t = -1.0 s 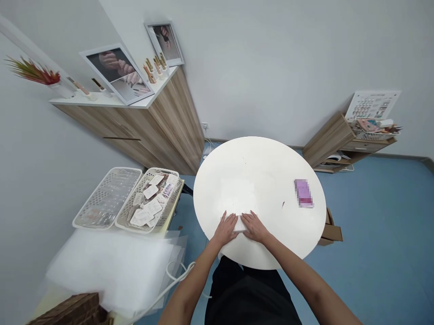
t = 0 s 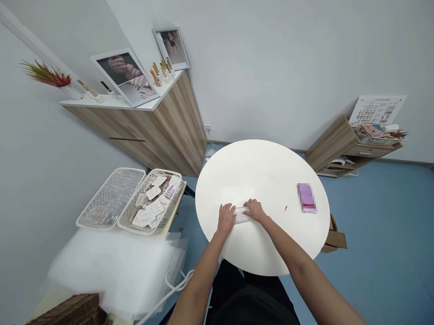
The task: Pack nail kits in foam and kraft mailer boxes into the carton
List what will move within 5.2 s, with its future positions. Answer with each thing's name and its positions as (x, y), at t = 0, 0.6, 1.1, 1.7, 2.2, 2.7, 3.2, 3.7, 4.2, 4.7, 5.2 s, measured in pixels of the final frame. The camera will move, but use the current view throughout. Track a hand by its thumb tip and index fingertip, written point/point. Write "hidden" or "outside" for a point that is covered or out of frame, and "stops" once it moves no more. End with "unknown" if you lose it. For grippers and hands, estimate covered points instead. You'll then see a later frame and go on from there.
white foam-wrapped nail kit: (240, 212) (239, 211) (235, 209) (234, 212) (238, 203) (240, 203) (239, 202) (240, 206) (240, 198) stops
left hand: (235, 214)/(237, 208) (243, 228)/(245, 214) (237, 227)/(243, 213) (226, 221)/(222, 218) (238, 215)/(238, 217) (243, 223)/(246, 218) (238, 212)/(241, 203) (237, 207)/(239, 202) (237, 214)/(238, 201) (243, 215)/(244, 202) (236, 218)/(237, 206)
right hand: (243, 212)/(244, 207) (255, 215)/(257, 214) (245, 221)/(242, 209) (243, 231)/(238, 214) (245, 231)/(238, 216) (254, 229)/(244, 219) (248, 223)/(242, 213) (247, 221)/(241, 213) (243, 202)/(244, 202) (248, 196)/(246, 192) (247, 200)/(241, 191)

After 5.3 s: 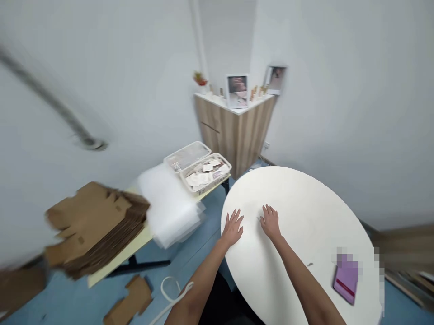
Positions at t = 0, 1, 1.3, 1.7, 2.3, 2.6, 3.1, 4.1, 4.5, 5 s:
kraft mailer box: (87, 219) (70, 235) (65, 233) (69, 228) (97, 198) (206, 191) (303, 240) (287, 250) (288, 249) (290, 245)
left hand: (240, 227)/(245, 218) (96, 257)/(85, 258) (84, 250)/(78, 257) (73, 257)/(57, 251) (82, 233)/(45, 228) (181, 220)/(177, 205) (269, 236)/(279, 233) (260, 265)/(268, 262) (270, 264)/(275, 264) (270, 263)/(281, 263)
right hand: (263, 217)/(261, 206) (106, 250)/(103, 241) (101, 247)/(102, 239) (102, 234)/(100, 234) (117, 202)/(109, 202) (221, 202)/(213, 198) (309, 258)/(296, 243) (275, 278)/(271, 265) (282, 273)/(279, 275) (306, 261)/(304, 259)

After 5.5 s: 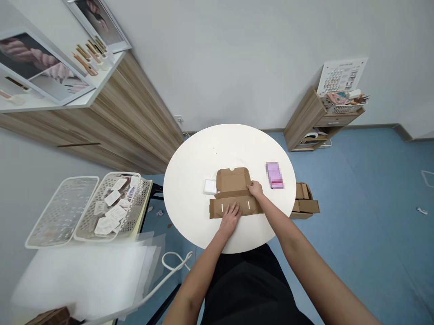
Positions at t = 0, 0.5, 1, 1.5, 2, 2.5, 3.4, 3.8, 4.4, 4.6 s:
left hand: (237, 215)/(242, 212) (240, 213)/(236, 193) (241, 215)/(236, 194) unknown
right hand: (247, 187)/(247, 187) (249, 191)/(248, 191) (251, 206)/(249, 203) (251, 217)/(250, 209) (263, 206)/(263, 202) (260, 204)/(259, 205) (251, 207)/(251, 207) (248, 209)/(253, 201) (248, 224)/(241, 197) (248, 223)/(242, 197)

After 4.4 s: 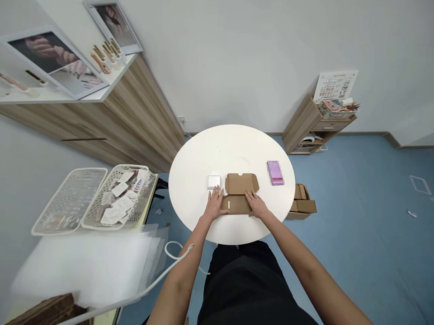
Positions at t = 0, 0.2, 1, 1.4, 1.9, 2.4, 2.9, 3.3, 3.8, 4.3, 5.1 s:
white foam-wrapped nail kit: (214, 181) (214, 181) (214, 181) (214, 181) (214, 181) (214, 182) (227, 177) (243, 188) (242, 189) (242, 189) hidden
kraft mailer box: (239, 195) (239, 194) (241, 195) (241, 195) (240, 190) (236, 181) (238, 180) (238, 177) (239, 179) (238, 178) (240, 196)
left hand: (230, 211)/(225, 190) (223, 212)/(224, 197) (232, 205)/(226, 193) (230, 202)/(229, 203) (227, 198)/(227, 198) (213, 180)/(207, 182) (225, 176)/(223, 174) (239, 186)/(241, 182) (234, 181)/(236, 179) (226, 171)/(225, 167) (229, 209)/(230, 194)
right hand: (250, 217)/(243, 192) (250, 216)/(244, 192) (249, 216)/(244, 192) (250, 217)/(243, 193) (249, 213)/(242, 188) (246, 202)/(238, 178) (247, 189)/(246, 173) (254, 189)/(253, 180) (253, 175)/(256, 174) (249, 166)/(250, 164) (258, 204)/(251, 192)

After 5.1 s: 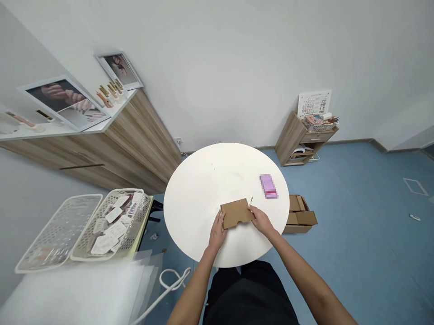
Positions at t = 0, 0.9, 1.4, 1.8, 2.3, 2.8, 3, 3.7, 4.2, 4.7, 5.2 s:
kraft mailer box: (236, 213) (235, 211) (233, 213) (230, 213) (229, 213) (229, 212) (229, 213) (240, 221) (312, 233) (310, 227) (291, 214)
left hand: (225, 227)/(225, 212) (226, 225)/(224, 213) (219, 212)/(220, 212) (218, 210)/(217, 214) (215, 210)/(217, 212) (217, 216)/(217, 208) (216, 220)/(217, 208) (229, 227)/(224, 211) (301, 231)/(296, 231) (304, 227)/(298, 225) (288, 217)/(285, 215)
right hand: (254, 220)/(247, 208) (250, 220)/(247, 208) (244, 211)/(246, 214) (243, 209)/(241, 209) (242, 210)/(240, 208) (244, 215)/(240, 209) (245, 216)/(241, 210) (259, 235)/(254, 220) (333, 255)/(327, 236) (324, 235)/(319, 229) (298, 221)/(296, 217)

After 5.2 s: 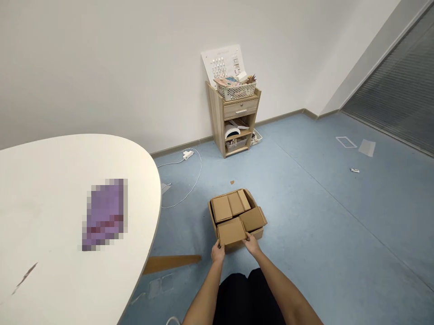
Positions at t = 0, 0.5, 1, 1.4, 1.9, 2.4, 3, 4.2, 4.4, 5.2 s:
left hand: (226, 241)/(223, 237) (231, 255)/(230, 245) outside unknown
right hand: (242, 240)/(241, 232) (244, 248)/(242, 240) (213, 288)/(206, 272) outside unknown

